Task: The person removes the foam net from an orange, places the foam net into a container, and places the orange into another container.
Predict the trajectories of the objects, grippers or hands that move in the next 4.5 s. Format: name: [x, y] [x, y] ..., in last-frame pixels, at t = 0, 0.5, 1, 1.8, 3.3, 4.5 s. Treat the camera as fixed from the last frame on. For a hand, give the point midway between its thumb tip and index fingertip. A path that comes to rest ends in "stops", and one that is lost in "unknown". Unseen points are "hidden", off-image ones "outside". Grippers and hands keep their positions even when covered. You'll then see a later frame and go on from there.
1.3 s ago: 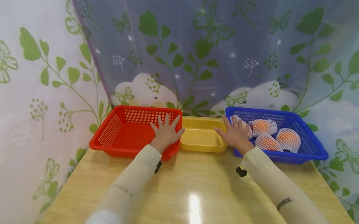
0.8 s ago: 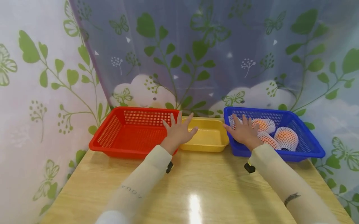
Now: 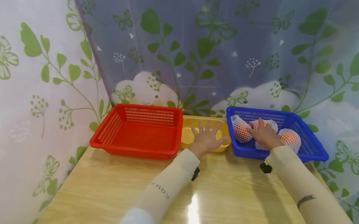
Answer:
orange: [264, 144] [264, 144] [265, 143] [267, 136] [218, 146] [203, 168]
white foam net: [263, 144] [263, 144] [264, 141] [266, 135] [218, 145] [202, 168]
left hand: [222, 129] [236, 137] [237, 140] [236, 139] [215, 142] [202, 163]
right hand: [250, 122] [257, 134] [260, 145] [262, 131] [217, 145] [204, 159]

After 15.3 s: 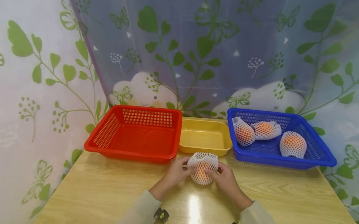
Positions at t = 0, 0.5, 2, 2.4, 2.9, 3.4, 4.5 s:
white foam net: [203, 168] [203, 167] [204, 166] [204, 165] [206, 164] [206, 163] [207, 160]

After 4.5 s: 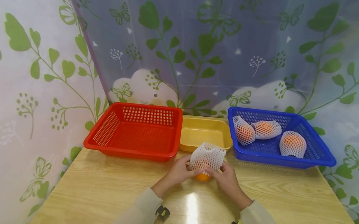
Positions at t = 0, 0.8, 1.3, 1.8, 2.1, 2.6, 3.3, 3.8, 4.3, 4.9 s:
white foam net: [208, 159] [207, 157] [208, 154] [208, 157] [209, 157] [209, 144] [204, 126] [204, 132] [206, 133] [206, 135]
right hand: [206, 161] [207, 159] [216, 152] [216, 155] [216, 153] [216, 140] [212, 122] stops

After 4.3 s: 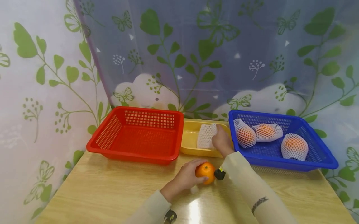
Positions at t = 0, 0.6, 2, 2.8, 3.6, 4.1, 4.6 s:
orange: [206, 173] [206, 173] [197, 184] [157, 150] [118, 129] [121, 137] [121, 142]
left hand: [206, 166] [206, 166] [198, 177] [156, 145] [121, 125] [126, 132] [126, 136]
right hand: [215, 129] [213, 127] [179, 138] [177, 137] unknown

